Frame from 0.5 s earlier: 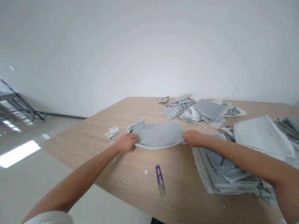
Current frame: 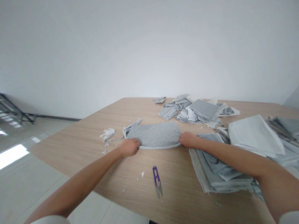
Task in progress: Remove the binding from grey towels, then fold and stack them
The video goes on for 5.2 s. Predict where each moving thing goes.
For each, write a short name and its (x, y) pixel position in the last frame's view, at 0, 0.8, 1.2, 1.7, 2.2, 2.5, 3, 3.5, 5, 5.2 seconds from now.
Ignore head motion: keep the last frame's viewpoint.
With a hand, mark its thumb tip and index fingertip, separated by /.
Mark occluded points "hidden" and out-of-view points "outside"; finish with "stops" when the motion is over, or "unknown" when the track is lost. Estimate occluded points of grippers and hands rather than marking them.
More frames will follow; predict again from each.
grey towel with light binding: (156, 135) (160, 131) (155, 135) (143, 137) (143, 137) (143, 138) (143, 139) (142, 139) (145, 140) (145, 140)
left hand: (138, 147)/(138, 148) (145, 133)/(145, 134) (148, 130)/(149, 127) (164, 130)/(163, 130) (164, 131)/(164, 128) (165, 134)/(165, 135) (168, 140)/(169, 136) (168, 145)/(171, 137) (168, 147)/(170, 147) (168, 147)/(169, 148)
right hand: (182, 142)/(182, 143) (178, 130)/(178, 129) (171, 122)/(171, 124) (164, 125)/(165, 125) (169, 132)/(168, 133) (171, 139)/(171, 139) (169, 141)/(170, 144) (170, 142)/(170, 147) (170, 147)/(172, 149) (171, 148)/(172, 149)

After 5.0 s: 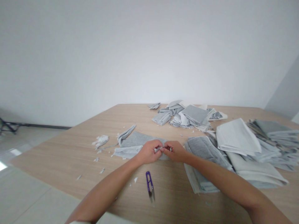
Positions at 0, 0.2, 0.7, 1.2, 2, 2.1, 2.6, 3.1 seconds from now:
grey towel with light binding: (138, 145) (138, 145) (155, 142) (157, 133) (148, 121) (147, 128) (144, 120) (146, 118)
left hand: (160, 151)/(162, 151) (160, 151)/(161, 152) (152, 143)/(154, 141) (134, 136)/(133, 134) (117, 119)/(116, 119) (120, 119)/(118, 117) (115, 112)/(114, 112) (111, 106)/(110, 106)
right hand: (162, 151)/(164, 152) (163, 152)/(165, 153) (170, 135)/(171, 137) (177, 112)/(179, 114) (178, 103)/(179, 105) (174, 105)/(175, 107) (178, 103)/(178, 105) (185, 100)/(185, 102)

